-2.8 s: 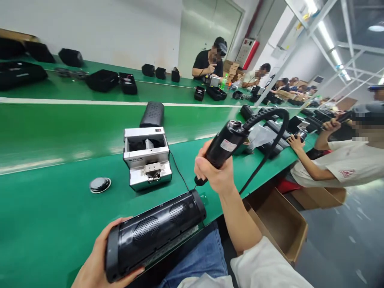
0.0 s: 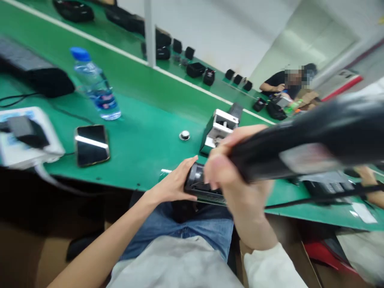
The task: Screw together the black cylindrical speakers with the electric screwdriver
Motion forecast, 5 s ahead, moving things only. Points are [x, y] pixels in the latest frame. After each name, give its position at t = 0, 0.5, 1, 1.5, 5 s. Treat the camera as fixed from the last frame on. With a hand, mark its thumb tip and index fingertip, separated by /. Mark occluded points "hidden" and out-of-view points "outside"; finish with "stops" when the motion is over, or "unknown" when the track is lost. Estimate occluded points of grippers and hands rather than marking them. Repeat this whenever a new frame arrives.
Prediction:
black electric screwdriver: [288, 148] [295, 146] [302, 144] [277, 99] hidden
black cylindrical speaker: hidden hidden [205, 187] [214, 184] [212, 182]

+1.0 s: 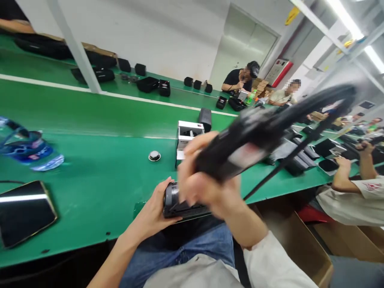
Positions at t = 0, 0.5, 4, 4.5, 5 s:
black electric screwdriver: [227, 154] [221, 103] hidden hidden [253, 117]
black cylindrical speaker: [189, 202] [197, 195] stops
left hand: [181, 212]/[174, 177] [177, 214]/[171, 177] [174, 215]/[176, 186] [180, 215]/[174, 179] [177, 212]/[172, 179]
right hand: [178, 185]/[191, 156] [200, 104]/[207, 107] unknown

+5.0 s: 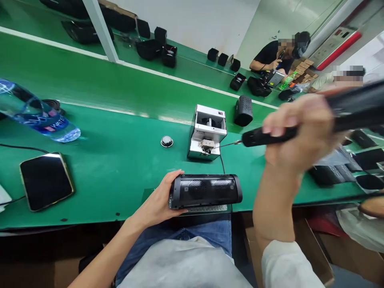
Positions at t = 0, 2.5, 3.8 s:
black electric screwdriver: [321, 118] [345, 278] [291, 102]
right hand: [296, 85]/[282, 91] [297, 243]/[331, 239] [253, 97]/[265, 100]

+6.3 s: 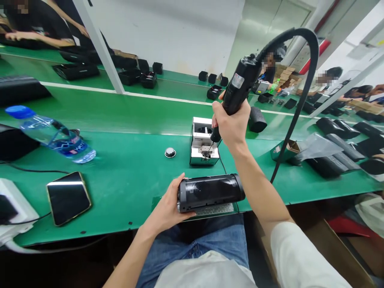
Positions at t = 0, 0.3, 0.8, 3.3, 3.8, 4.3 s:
black electric screwdriver: [235, 94] [237, 98] outside [262, 191] [263, 188] [280, 200]
black cylindrical speaker: [211, 192] [211, 192] [207, 190] [141, 123] [168, 117] [184, 113]
left hand: [190, 211]/[184, 174] [191, 210]/[184, 174] [192, 206]/[182, 172] [147, 139]/[114, 130] unknown
right hand: [212, 102]/[221, 101] [215, 106]/[222, 104] [349, 160]/[383, 157] [267, 180]/[262, 180] [265, 176]/[260, 176] [277, 189]/[271, 187]

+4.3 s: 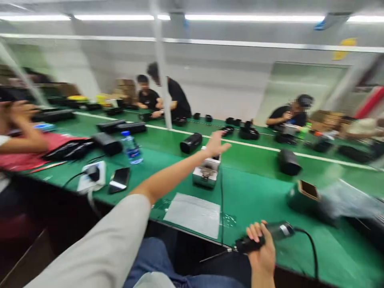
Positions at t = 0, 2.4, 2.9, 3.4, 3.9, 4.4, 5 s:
black electric screwdriver: [264, 238] outside [342, 286] [236, 159] [198, 127] stops
black cylindrical speaker: hidden [378, 167] [189, 203] [186, 215] [186, 210] stops
right hand: [258, 221]/[259, 221] outside outside/[338, 271] [232, 151]/[244, 145] [186, 130]/[193, 132] [182, 132]/[192, 131] [179, 138]/[191, 134]

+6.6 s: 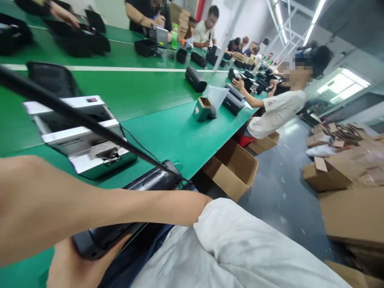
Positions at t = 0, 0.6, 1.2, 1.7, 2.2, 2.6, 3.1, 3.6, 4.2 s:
black electric screwdriver: hidden outside hidden hidden [48, 28] hidden hidden [74, 148] [32, 137]
black cylindrical speaker: [129, 210] [149, 204] [139, 206] [143, 202] [143, 201] [143, 201] [143, 203] [148, 199] [146, 200]
left hand: [121, 223]/[88, 203] [141, 240]/[96, 210] [144, 239]/[96, 212] [131, 234]/[89, 212] [132, 234]/[90, 211] [133, 233]/[90, 210] [134, 234]/[91, 211] [142, 238]/[96, 209] [134, 234]/[89, 212]

